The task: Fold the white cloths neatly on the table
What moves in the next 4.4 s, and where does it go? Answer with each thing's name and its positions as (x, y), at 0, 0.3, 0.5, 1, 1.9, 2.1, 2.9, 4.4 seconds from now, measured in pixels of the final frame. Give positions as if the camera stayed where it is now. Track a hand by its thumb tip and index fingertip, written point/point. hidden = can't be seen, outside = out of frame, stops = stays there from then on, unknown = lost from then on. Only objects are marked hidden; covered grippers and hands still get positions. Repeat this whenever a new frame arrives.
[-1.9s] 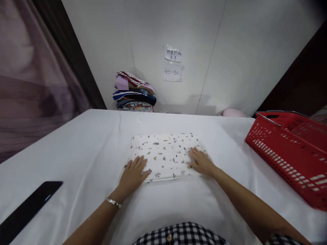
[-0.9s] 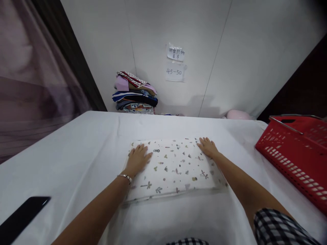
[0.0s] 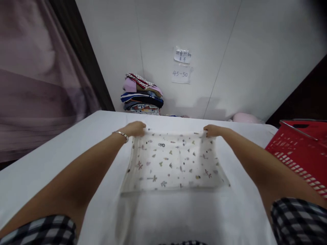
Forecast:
white patterned cloth: (175, 159) (177, 119) (175, 139) (174, 165) stops
left hand: (141, 133)/(144, 130) (122, 111)/(124, 108) (125, 158)/(129, 157) (151, 193)/(156, 179) (153, 159)/(147, 151) (152, 157)/(145, 151) (162, 147)/(158, 140) (156, 141)/(157, 141)
right hand: (209, 135)/(205, 133) (231, 117)/(227, 114) (226, 155)/(218, 152) (199, 191)/(192, 179) (165, 177)/(166, 162) (163, 179)/(164, 165) (181, 150)/(183, 142) (193, 142)/(192, 143)

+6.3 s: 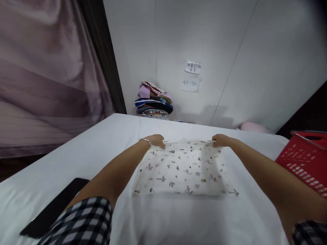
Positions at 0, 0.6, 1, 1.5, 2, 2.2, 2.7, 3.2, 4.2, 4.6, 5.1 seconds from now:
white patterned cloth: (184, 166) (194, 141) (183, 165) (181, 167) stops
left hand: (164, 149)/(163, 142) (156, 146)/(155, 143) (156, 191)/(154, 182) (151, 188)/(155, 185) (141, 193)/(148, 188) (138, 196)/(145, 191) (133, 194)/(137, 193) (155, 179)/(152, 168) stops
right hand: (215, 145)/(213, 143) (236, 152)/(234, 151) (229, 193)/(221, 187) (199, 189)/(195, 185) (199, 191)/(195, 187) (199, 192)/(195, 187) (200, 190)/(198, 192) (162, 193)/(159, 179) (165, 157)/(167, 148) (204, 153)/(207, 147) (196, 160)/(199, 152)

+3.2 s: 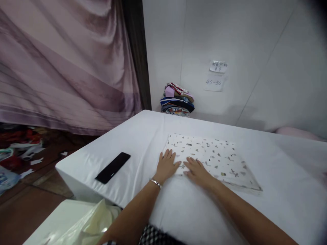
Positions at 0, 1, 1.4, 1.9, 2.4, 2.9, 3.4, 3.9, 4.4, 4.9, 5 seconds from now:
left hand: (179, 162)/(177, 154) (178, 161)/(176, 153) (178, 161)/(175, 152) (179, 161)/(176, 154) (165, 156)/(163, 155) (166, 156)/(165, 157) (164, 156)/(164, 157) stops
right hand: (186, 173)/(183, 163) (188, 147)/(189, 140) (227, 149)/(231, 145) (218, 154)/(221, 148) (172, 143)/(171, 139) (172, 141)/(170, 141) (170, 139)/(169, 139) (170, 138)/(171, 136) (168, 138)/(170, 135) (166, 151)/(168, 145) (168, 160)/(168, 153)

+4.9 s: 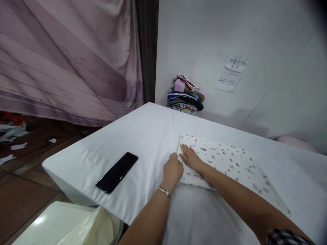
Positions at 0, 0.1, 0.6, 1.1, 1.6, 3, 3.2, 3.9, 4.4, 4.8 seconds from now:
left hand: (178, 162)/(177, 158) (178, 162)/(177, 158) (178, 160)/(177, 156) (179, 159)/(176, 155) (184, 164)/(177, 160) (198, 191)/(200, 186) (188, 183)/(187, 184) (186, 169)/(184, 170) (182, 166)/(180, 169) (184, 158)/(182, 161)
right hand: (180, 155)/(180, 147) (184, 166)/(181, 157) (250, 202)/(242, 188) (286, 201)/(280, 198) (274, 191)/(277, 189) (245, 202)/(234, 194) (244, 201)/(235, 195) (207, 196)/(202, 182) (209, 198)/(201, 185) (209, 197)/(201, 185)

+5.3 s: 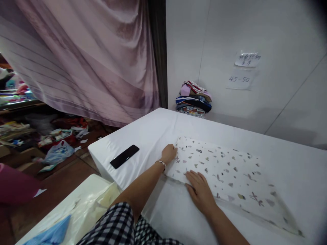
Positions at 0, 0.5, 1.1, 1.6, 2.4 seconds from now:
left hand: (176, 149)/(174, 151) (182, 140)/(178, 142) (181, 135)/(178, 138) (180, 136)/(179, 138) (169, 164)/(167, 166)
right hand: (189, 184)/(185, 174) (190, 182)/(186, 175) (190, 183)/(186, 176) (190, 183)/(186, 175) (198, 176)/(194, 165)

